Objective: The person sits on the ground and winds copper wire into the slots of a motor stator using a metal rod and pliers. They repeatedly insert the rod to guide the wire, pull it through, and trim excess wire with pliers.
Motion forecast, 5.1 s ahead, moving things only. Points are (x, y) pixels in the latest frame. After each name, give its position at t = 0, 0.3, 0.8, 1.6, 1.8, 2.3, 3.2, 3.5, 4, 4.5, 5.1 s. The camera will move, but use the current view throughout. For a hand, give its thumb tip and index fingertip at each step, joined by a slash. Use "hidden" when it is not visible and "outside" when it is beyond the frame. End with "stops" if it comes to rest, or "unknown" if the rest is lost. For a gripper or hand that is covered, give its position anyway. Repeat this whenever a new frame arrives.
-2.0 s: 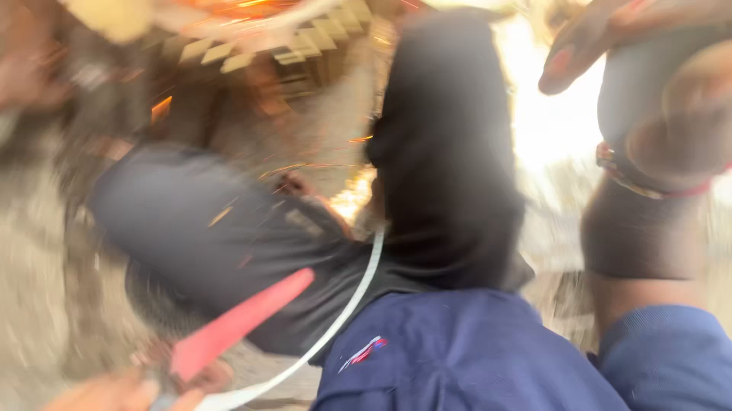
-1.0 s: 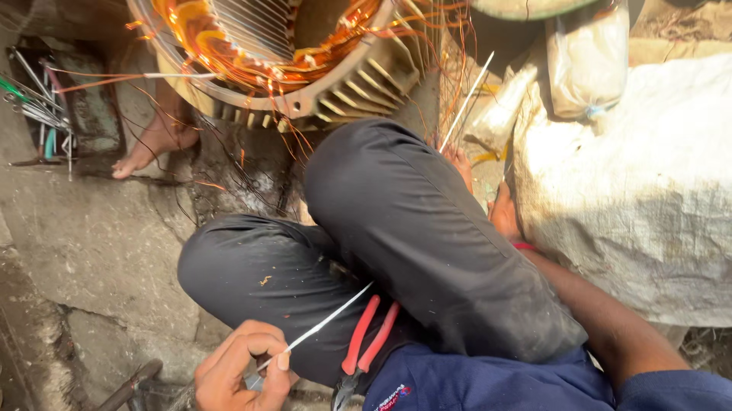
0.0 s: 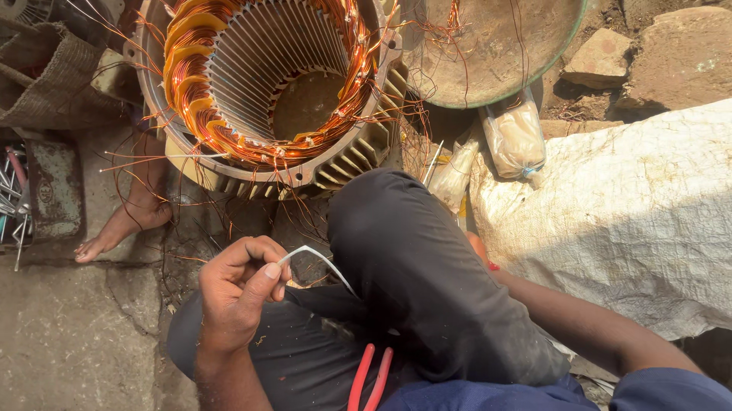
steel scissors: hidden (538, 185) (360, 236) (389, 280) (382, 273) (379, 277) hidden hidden hidden (372, 373) (372, 373)
long white insulation sleeve: (340, 275) (335, 225) (361, 163) (372, 200) (385, 192) (412, 232) (362, 244) stops
short white sleeve piece: hidden hidden hidden hidden hidden (341, 274) (314, 224) (306, 257) (267, 151) (378, 1) (353, 105)
left hand: (276, 266)/(279, 270) (275, 234)/(283, 238) (323, 197)/(341, 196) (321, 231)/(326, 230) (347, 245)/(350, 246) (358, 260)/(361, 260) (307, 224)/(313, 223) (298, 256)/(306, 246) (262, 145)/(274, 139) (206, 179)/(171, 143) (315, 147)/(306, 127)
right hand: (432, 267)/(431, 249) (564, 220)/(568, 197) (424, 233)/(424, 210) (427, 347)/(435, 313) (417, 342)/(433, 308) (414, 346)/(435, 310) (404, 336)/(403, 323) (349, 322)/(343, 301) (263, 149)/(251, 127) (347, 40)/(354, 29) (314, 121)/(326, 113)

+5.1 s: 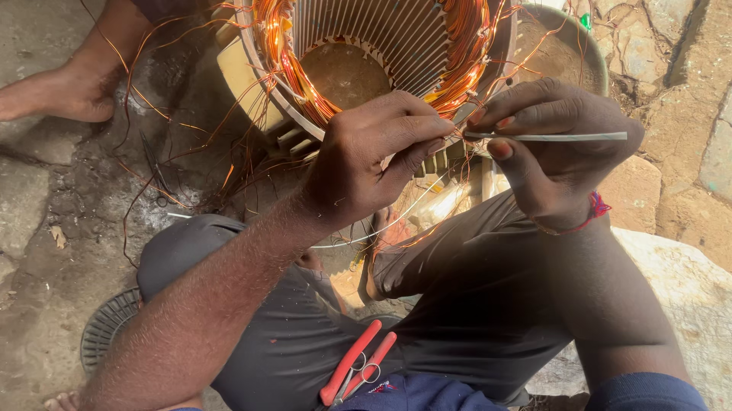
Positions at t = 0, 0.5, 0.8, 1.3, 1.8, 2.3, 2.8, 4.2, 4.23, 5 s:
short white sleeve piece: (549, 137) (549, 152) (547, 156) (419, 142) (345, 133) (398, 119) (398, 117) (323, 117) (322, 117) (297, 112)
left hand: (438, 146)/(450, 125) (449, 149)/(458, 130) (459, 150)/(463, 131) (380, 142)/(402, 109) (336, 128)/(343, 108) (384, 121)/(386, 112) (386, 124)/(385, 118) (329, 117)/(336, 111) (329, 118)/(336, 113) (311, 115)/(315, 114)
right hand: (491, 130)/(498, 126) (481, 142)/(499, 138) (477, 143)/(498, 139) (422, 148)/(415, 129) (366, 140)/(367, 132) (422, 117)/(429, 104) (447, 100)/(448, 89) (558, 154)/(546, 160) (546, 154)/(537, 162) (498, 158)/(497, 154)

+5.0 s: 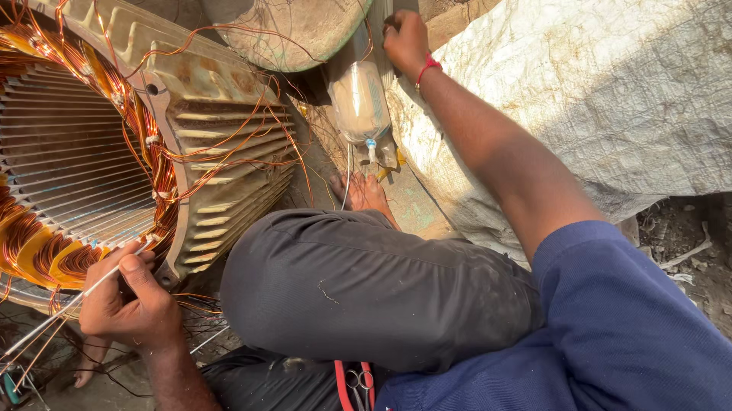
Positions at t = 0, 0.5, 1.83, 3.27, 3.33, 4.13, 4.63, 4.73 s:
short white sleeve piece: (114, 272) (145, 262) hidden hidden hidden hidden hidden hidden
long dark grey insulation sleeve: hidden hidden hidden (163, 191) (152, 177) (195, 160) (190, 172) (187, 174)
left hand: (126, 259)/(136, 247) (153, 250)/(154, 240) (153, 274)/(155, 274) (201, 215)/(193, 210) (186, 214)/(170, 210) (189, 181)/(185, 174) (206, 183)/(199, 177) (206, 180)/(203, 181)
right hand: (378, 10)/(375, 5) outside unknown

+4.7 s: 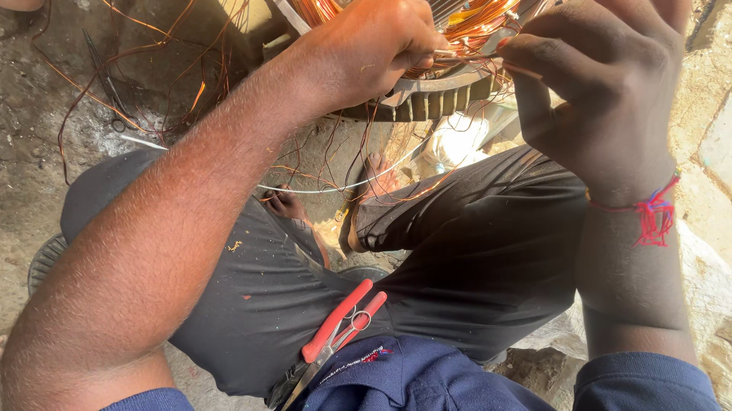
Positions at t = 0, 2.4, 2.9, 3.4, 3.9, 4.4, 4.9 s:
steel scissors: (329, 348) (329, 348) (328, 358) (333, 351) (410, 344) (475, 246) (478, 228)
long dark grey insulation sleeve: (486, 59) hidden hidden (586, 144) (575, 148) (581, 175) (581, 177)
right hand: (530, 66)/(515, 70) (512, 156)/(518, 147) (381, 330)/(370, 307) (365, 327)/(353, 309) (455, 329)/(457, 311) (470, 314)/(466, 286) (464, 301)/(476, 280)

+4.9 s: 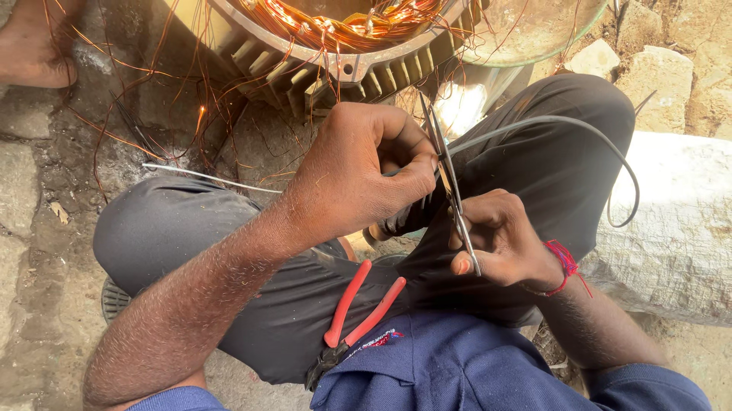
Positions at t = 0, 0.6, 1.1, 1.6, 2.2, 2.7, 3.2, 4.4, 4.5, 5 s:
steel scissors: (451, 194) (462, 293) (499, 322) stops
long dark grey insulation sleeve: (566, 120) (570, 154) (582, 166) (479, 122) stops
short dark grey sleeve piece: hidden (392, 141) (482, 206) outside (594, 13) (588, 26) outside hidden hidden outside
left hand: (425, 168)/(419, 165) (451, 145)/(451, 127) (500, 228)/(490, 215) (407, 25)/outside (457, 25)/(456, 17) (469, 23)/(467, 14) (430, 5)/outside outside/(419, 8) outside/(424, 4) outside
right hand: (448, 270)/(468, 249) (497, 298)/(493, 289) (506, 261)/(509, 226) (600, 5)/outside outside (547, 14)/outside outside outside outside outside

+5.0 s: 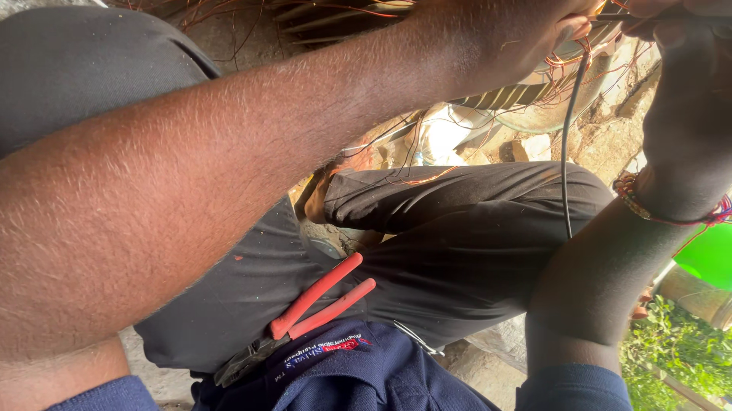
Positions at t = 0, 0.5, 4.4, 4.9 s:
short dark grey sleeve piece: (618, 17) (607, 23) hidden (583, 66)
left hand: (590, 31)/(581, 15) (577, 29)/(563, 30) (478, 7)/outside outside
right hand: (668, 53)/(643, 56) (632, 37)/(625, 33) (565, 69)/(591, 46) (596, 82)/(597, 74)

